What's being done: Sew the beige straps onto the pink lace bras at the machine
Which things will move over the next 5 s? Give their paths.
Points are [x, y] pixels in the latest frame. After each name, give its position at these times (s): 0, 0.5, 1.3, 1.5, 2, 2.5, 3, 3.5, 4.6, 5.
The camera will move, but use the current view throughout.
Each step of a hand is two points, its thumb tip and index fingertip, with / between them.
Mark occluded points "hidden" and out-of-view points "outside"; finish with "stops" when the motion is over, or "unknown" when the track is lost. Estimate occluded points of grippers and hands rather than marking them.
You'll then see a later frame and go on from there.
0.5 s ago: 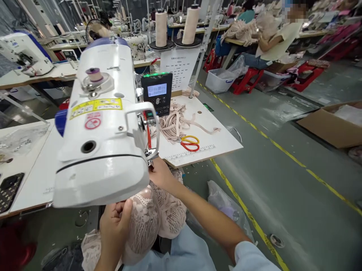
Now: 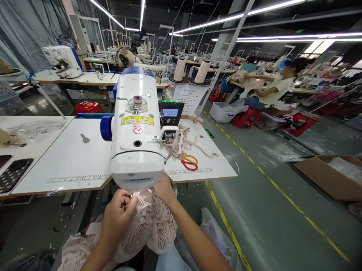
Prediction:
pink lace bra with beige straps: [148, 220] [153, 241] [157, 246] [157, 237] [158, 224] [158, 222] [155, 219] [163, 221] [156, 223] [156, 227]
left hand: [136, 198]/[130, 202] [133, 223]/[126, 241] [124, 257]/[121, 270] [113, 230]/[113, 228] [145, 238]/[146, 231] [146, 239]/[141, 254] [136, 240]/[137, 247] [137, 244]/[136, 248] [141, 226]/[145, 226] [144, 228]/[148, 228]
right hand: [149, 176]/[147, 178] outside [228, 192]/[231, 201] [229, 190]/[230, 197] [155, 236]/[154, 238] [150, 240]/[148, 239] [146, 255]/[145, 256] [141, 260]/[143, 259] [153, 221]/[151, 226] [153, 224]/[150, 225]

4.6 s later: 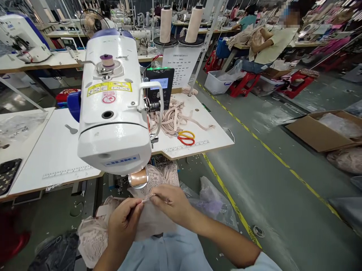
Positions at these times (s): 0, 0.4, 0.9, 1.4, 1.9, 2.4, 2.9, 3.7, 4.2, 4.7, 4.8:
pink lace bra with beige straps: [156, 199] [155, 203] [155, 201] [154, 199] [153, 199] [147, 198] [155, 191] [159, 187] [161, 186] [158, 189] [157, 190]
left hand: [141, 205]/[145, 204] [144, 206]/[148, 205] [147, 202]/[151, 198] [133, 191]/[135, 186] [126, 192]/[136, 180] [122, 190]/[137, 181] [131, 192]/[140, 178] [132, 189]/[138, 176] [134, 185]/[139, 174] [130, 188]/[133, 181] [128, 188]/[128, 183]
right hand: [152, 198]/[151, 203] [153, 201]/[150, 203] [154, 204]/[150, 203] [145, 180]/[152, 184] [144, 177]/[151, 181] [146, 182]/[139, 177] [151, 175]/[142, 168] [148, 168]/[138, 167] [148, 169]/[141, 167] [147, 170]/[140, 163] [147, 172]/[140, 161]

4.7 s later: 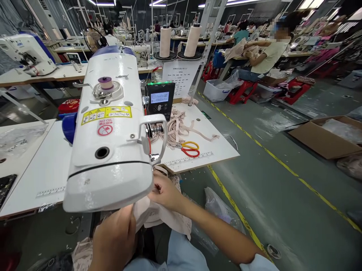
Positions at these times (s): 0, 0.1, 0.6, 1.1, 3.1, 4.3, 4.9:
pink lace bra with beige straps: [162, 215] [160, 215] [156, 228] outside [166, 232] [151, 235] [154, 226]
red and yellow scissors: [188, 148] [188, 148] [188, 148] [188, 148] [184, 150] [163, 249] [153, 251]
left hand: [131, 213]/[134, 203] [128, 213]/[128, 206] [135, 236]/[145, 238] [79, 262]/[87, 262] [133, 232]/[137, 232] [128, 230]/[129, 247] [131, 231]/[133, 242]
right hand: [149, 191]/[141, 183] [149, 193]/[142, 180] [152, 261]/[162, 264] [95, 235]/[97, 235] [190, 150]/[186, 146] [170, 253]/[161, 239] [160, 254]/[152, 237]

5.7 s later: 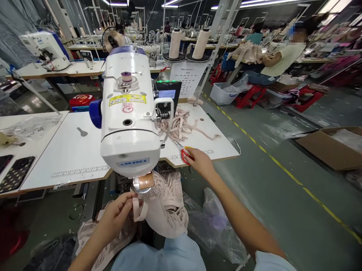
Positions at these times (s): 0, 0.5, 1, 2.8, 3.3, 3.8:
pink lace bra with beige straps: [164, 205] [164, 200] [162, 196] [153, 195] [155, 194] [158, 193]
left hand: [133, 200]/[139, 197] [157, 208]/[156, 219] [146, 194]/[148, 184] [137, 190]/[139, 186] [142, 189]/[144, 185] [141, 190]/[143, 184]
right hand: [187, 158]/[186, 152] [162, 215]/[155, 206] [154, 167]/[154, 168] [149, 171]/[148, 172] unknown

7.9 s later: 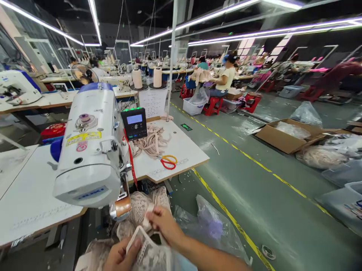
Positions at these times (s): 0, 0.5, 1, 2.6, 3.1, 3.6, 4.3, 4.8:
pink lace bra with beige straps: [147, 233] [141, 240] [141, 233] [133, 231] [135, 228] [136, 226] [135, 218] [137, 218]
right hand: [147, 213]/[150, 221] [135, 236]/[131, 237] [132, 226]/[129, 231] unknown

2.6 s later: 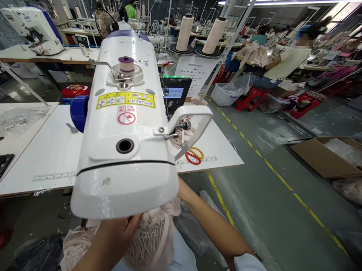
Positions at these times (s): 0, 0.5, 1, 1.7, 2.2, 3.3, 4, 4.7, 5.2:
pink lace bra with beige straps: [154, 230] [154, 225] [158, 224] [156, 214] [158, 214] [164, 209] [158, 212] [154, 215] [156, 211]
left hand: [141, 210]/[148, 199] [140, 209]/[145, 214] [142, 208]/[148, 198] [134, 212]/[137, 206] [136, 214]/[138, 201] [149, 210]/[149, 193] [132, 204]/[127, 192] [127, 205]/[123, 196] [130, 204]/[122, 195]

